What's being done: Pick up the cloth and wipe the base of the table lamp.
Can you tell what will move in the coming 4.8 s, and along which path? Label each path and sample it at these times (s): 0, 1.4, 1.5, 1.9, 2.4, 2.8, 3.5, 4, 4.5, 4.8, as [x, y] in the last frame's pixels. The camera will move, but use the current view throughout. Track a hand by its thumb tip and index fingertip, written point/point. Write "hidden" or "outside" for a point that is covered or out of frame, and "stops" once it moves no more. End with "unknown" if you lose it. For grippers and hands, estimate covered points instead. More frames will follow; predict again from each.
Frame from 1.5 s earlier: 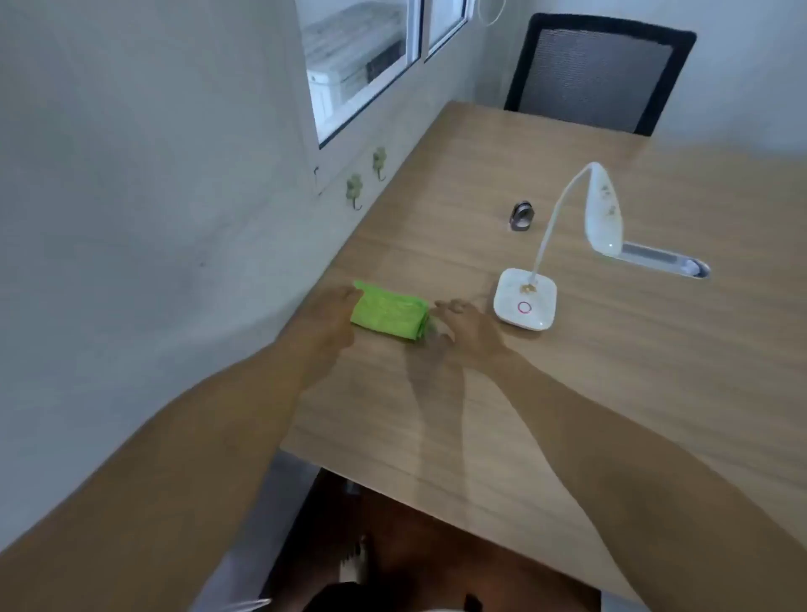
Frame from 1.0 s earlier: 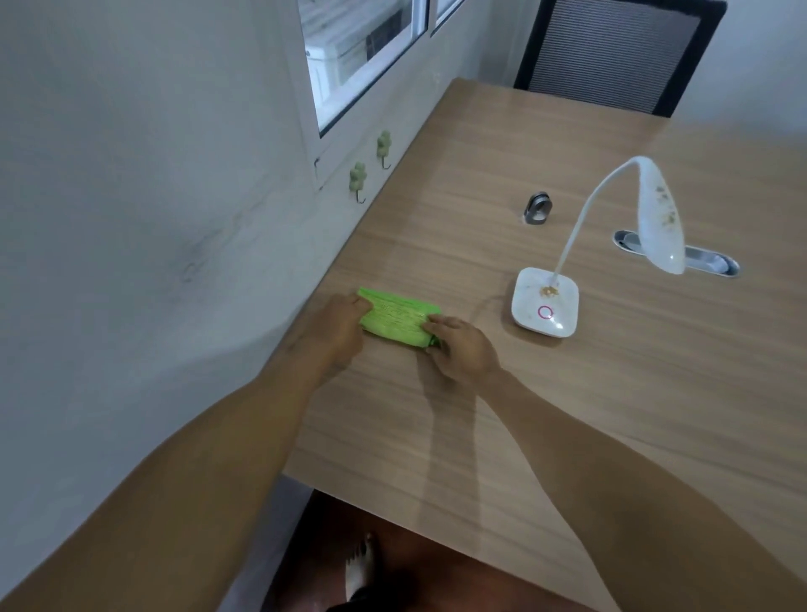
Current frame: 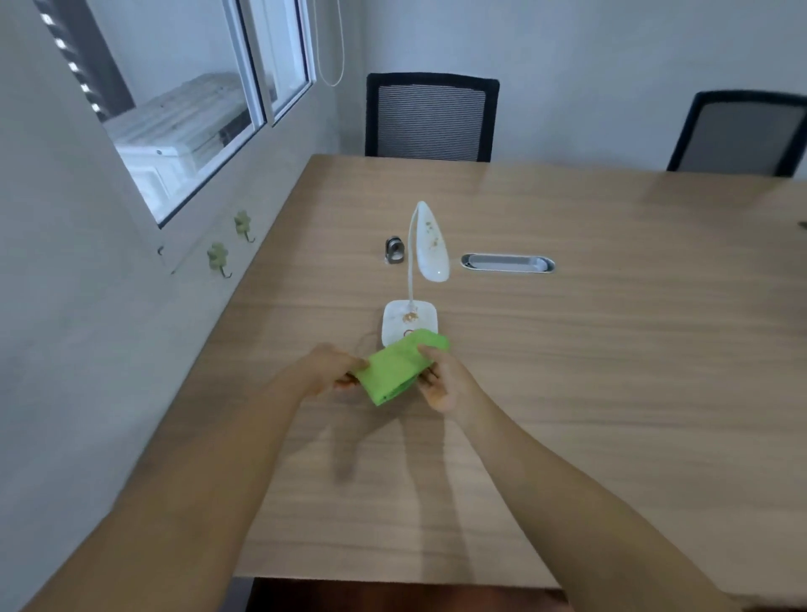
green cloth: [400, 366] [421, 339] [423, 321] [419, 336] [422, 339] [405, 321] [411, 347] [414, 358] [391, 325] [405, 348]
left hand: [366, 369]/[362, 372] [379, 360]/[384, 338] [380, 360]/[385, 338] [384, 353]/[387, 339] [382, 356]/[384, 340] [382, 355]/[386, 336] [376, 353]/[380, 339] stops
right hand: [415, 350]/[416, 347] [449, 341]/[419, 327] [449, 327]/[424, 312] [442, 339]/[415, 329] [444, 345]/[420, 334] [416, 326]/[400, 314] [435, 358]/[410, 344] [439, 368]/[416, 355] [409, 332]/[400, 322] [427, 344]/[413, 342]

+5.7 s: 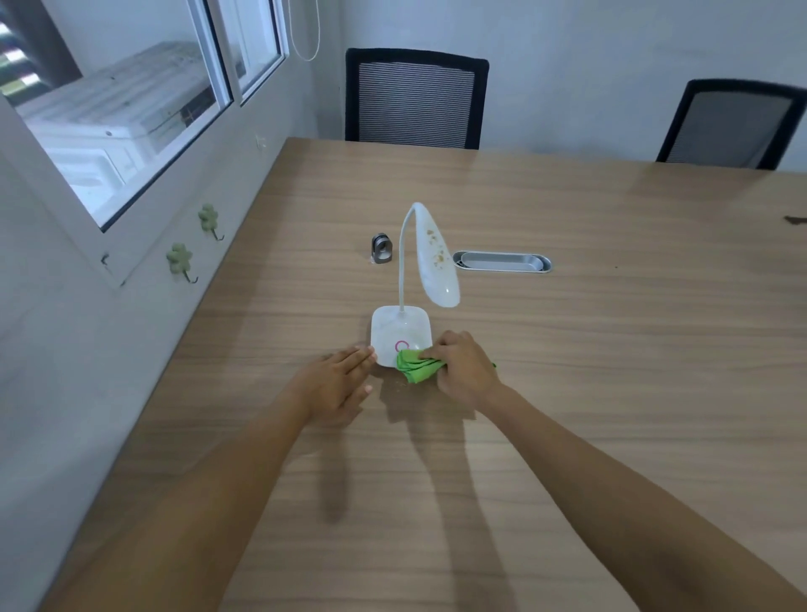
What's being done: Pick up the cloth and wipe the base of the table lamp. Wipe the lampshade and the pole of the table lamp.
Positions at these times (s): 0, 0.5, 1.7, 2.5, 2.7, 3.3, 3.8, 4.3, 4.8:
green cloth: [417, 366] [416, 378] [377, 346] [364, 334] [370, 347] [359, 189] [416, 184] [425, 270] [442, 200]
left hand: [370, 378]/[365, 359] [380, 378]/[378, 364] [351, 384]/[362, 365] [330, 353]/[339, 340] [329, 409]/[353, 381] [321, 199]/[327, 179] [361, 200]/[388, 167] [345, 311]/[400, 288] [373, 233]/[396, 207]
right hand: [443, 368]/[419, 354] [426, 373]/[419, 354] [430, 377]/[416, 344] [416, 371]/[408, 342] [423, 380]/[411, 345] [451, 274]/[439, 255] [457, 205]/[418, 208] [460, 204]/[417, 212] [454, 190]/[430, 201]

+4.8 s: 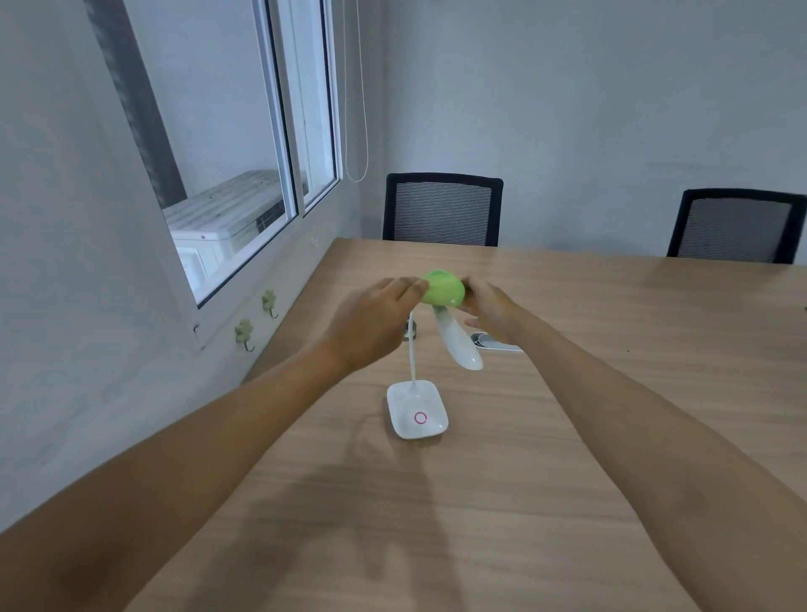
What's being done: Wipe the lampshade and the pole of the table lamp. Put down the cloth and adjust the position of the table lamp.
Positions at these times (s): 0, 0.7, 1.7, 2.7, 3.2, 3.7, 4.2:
green cloth: [440, 289] [445, 322] [456, 310] [347, 420] [318, 436] [302, 429] [302, 429]
left hand: [393, 311]/[412, 293] [389, 336]/[416, 322] [403, 328]/[432, 314] [314, 485]/[331, 443] [310, 459]/[328, 431] [358, 421]/[363, 392] [387, 423]/[388, 401]
right hand: [459, 282]/[441, 290] [459, 282]/[430, 301] [463, 278]/[442, 296] [437, 305]/[420, 302] [428, 303]/[409, 295] [446, 322]/[433, 318] [421, 445]/[424, 416]

